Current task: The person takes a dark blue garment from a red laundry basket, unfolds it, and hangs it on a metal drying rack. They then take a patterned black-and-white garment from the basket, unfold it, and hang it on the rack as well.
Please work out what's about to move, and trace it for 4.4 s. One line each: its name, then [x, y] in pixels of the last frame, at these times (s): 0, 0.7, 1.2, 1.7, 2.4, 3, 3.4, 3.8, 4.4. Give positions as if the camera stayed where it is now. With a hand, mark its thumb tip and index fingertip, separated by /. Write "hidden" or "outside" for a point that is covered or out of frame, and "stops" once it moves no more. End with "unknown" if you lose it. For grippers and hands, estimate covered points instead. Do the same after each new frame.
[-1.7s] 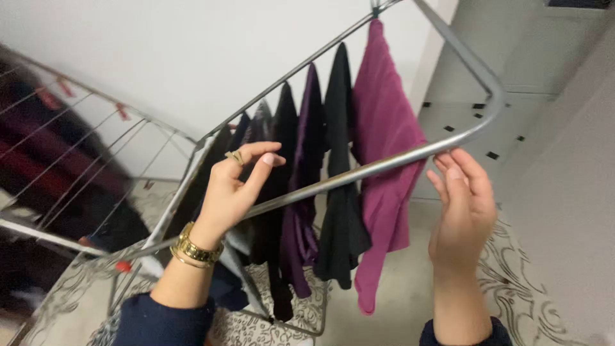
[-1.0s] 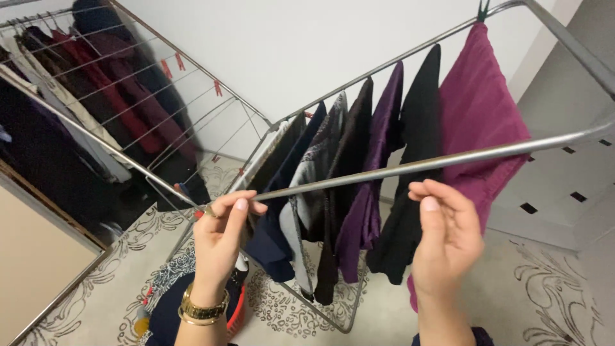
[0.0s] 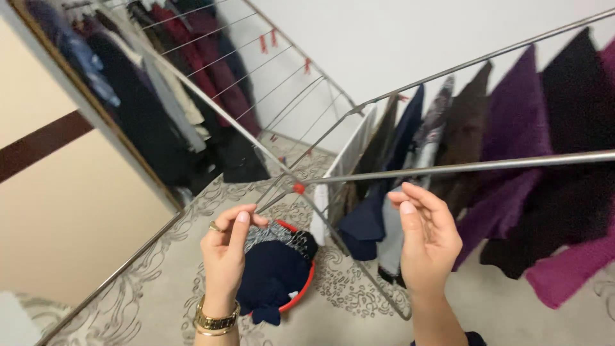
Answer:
left hand: [244, 216]/[255, 210] [138, 277]/[148, 265] [147, 285]/[155, 273] [196, 295]/[202, 285] [240, 324]/[244, 321] [245, 332]/[248, 328] [232, 334]/[235, 330] [223, 317]/[228, 312] [231, 275]/[238, 269]
right hand: [408, 204]/[407, 187] [299, 219]/[298, 208] [288, 232]/[288, 225] [284, 239]/[281, 235] [283, 268]/[278, 263] [284, 277]/[285, 274] [288, 265]/[290, 263] [283, 264]/[282, 264] [280, 243]/[278, 243]

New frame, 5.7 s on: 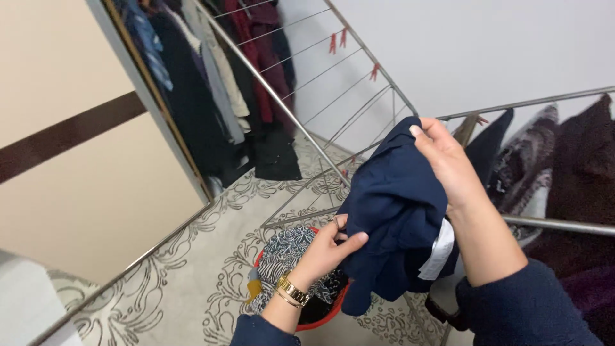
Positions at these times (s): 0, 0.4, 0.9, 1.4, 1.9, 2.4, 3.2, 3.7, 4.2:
dark blue V-neck blouse: [396, 219] [384, 247] [377, 275] [445, 335] outside outside [435, 344] outside outside
left hand: [369, 238]/[365, 223] [307, 192]/[309, 184] [343, 178]/[349, 175] [462, 294]/[461, 218] [570, 283]/[557, 299] [592, 242]/[601, 234] [350, 182]/[353, 182] [383, 250]/[373, 230] outside
right hand: [417, 133]/[411, 129] [451, 164]/[446, 162] [474, 215]/[467, 219] [491, 237]/[482, 237] [610, 338]/[583, 344] outside outside outside outside

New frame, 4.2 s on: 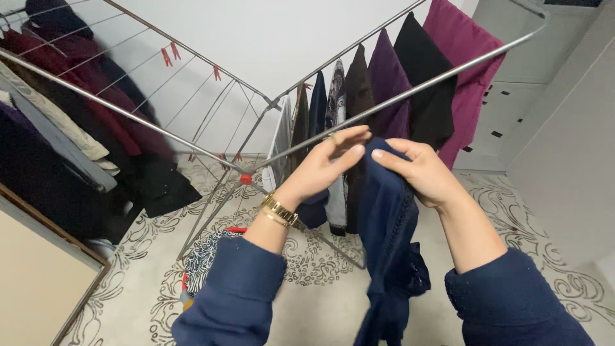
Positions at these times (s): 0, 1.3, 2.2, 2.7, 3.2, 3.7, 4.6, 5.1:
dark blue V-neck blouse: [389, 240] [343, 222] [317, 237] [331, 218] [381, 228] [406, 251] [462, 276] [477, 267]
left hand: [362, 150]/[367, 127] [344, 116]/[337, 133] [226, 87]/[229, 108] [241, 102]/[242, 118] [279, 143]/[279, 142] [321, 139]/[297, 142] [396, 143]/[400, 138] [429, 138]/[422, 140]
right hand: [374, 153]/[371, 146] [376, 206]/[371, 206] [410, 222]/[396, 211] [448, 163]/[444, 160] [505, 148]/[505, 147] [553, 205]/[546, 202] outside outside

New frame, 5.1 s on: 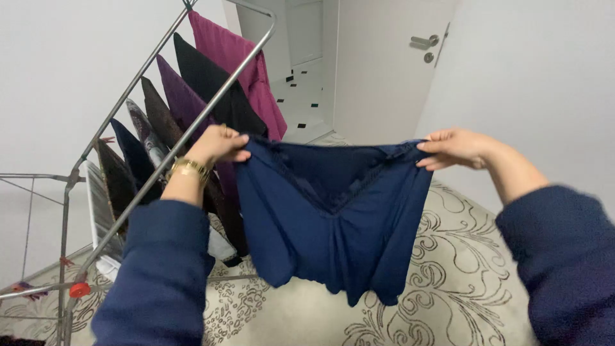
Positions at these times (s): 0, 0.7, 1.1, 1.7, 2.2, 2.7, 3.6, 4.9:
dark blue V-neck blouse: [332, 221] [335, 201] [348, 248] [325, 248] [309, 219] [312, 203] [309, 195] [294, 141]
left hand: [245, 140]/[241, 145] [256, 211]/[257, 210] [254, 174]/[258, 171] [246, 151]/[252, 150] [255, 102]/[262, 107] [289, 56]/[296, 56] [318, 65]/[316, 55] [274, 2]/[273, 3]
right hand: [417, 148]/[416, 153] [412, 226]/[409, 226] [434, 172]/[431, 168] [415, 150]/[409, 147] [377, 103]/[373, 99] [331, 54]/[327, 54] [322, 39]/[316, 28] [285, 202]/[306, 198]

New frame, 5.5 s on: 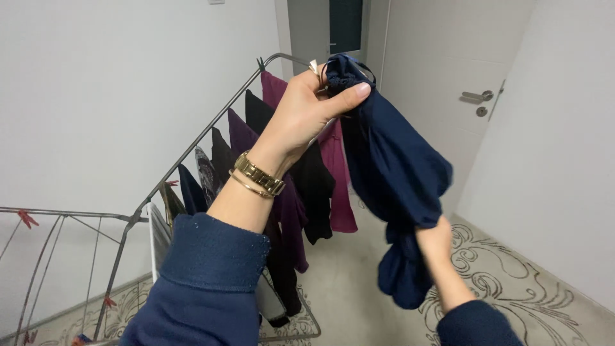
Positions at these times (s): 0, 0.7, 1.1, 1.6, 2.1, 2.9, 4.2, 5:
dark blue V-neck blouse: [402, 178] [397, 83] [381, 84] [349, 90] [337, 92] [353, 99] [348, 95] [339, 67]
left hand: [366, 90]/[364, 84] [355, 3]/[352, 3] outside/[349, 2] [360, 12]/[356, 16] [358, 41]/[355, 39] [347, 44]/[350, 31] [286, 29]/[287, 31] [270, 5]/[273, 4]
right hand: [419, 208]/[426, 214] [423, 118]/[425, 121] [400, 122]/[406, 124] [380, 94]/[389, 82] [350, 31]/[359, 28] [372, 32]/[374, 41] [399, 60]/[407, 64] [400, 4]/[398, 1]

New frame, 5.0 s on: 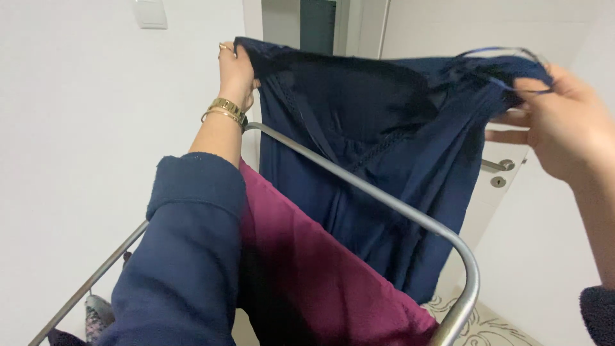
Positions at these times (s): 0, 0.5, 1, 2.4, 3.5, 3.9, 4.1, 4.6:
dark blue V-neck blouse: [370, 168] [381, 156] [368, 191] [330, 211] [355, 207] [350, 207] [367, 231] [382, 228]
left hand: [240, 47]/[247, 47] [196, 22]/[203, 22] [128, 76]/[128, 85] [182, 156]/[190, 164] [290, 155]/[284, 153] [290, 185]/[278, 182] [294, 190]/[286, 197] [397, 263]/[366, 275]
right hand: [517, 81]/[511, 74] [547, 28]/[540, 23] [468, 119]/[459, 112] [364, 243]/[359, 221] [352, 257]/[385, 227] [379, 263]/[385, 259] [509, 260]/[491, 302] [443, 330]/[458, 275]

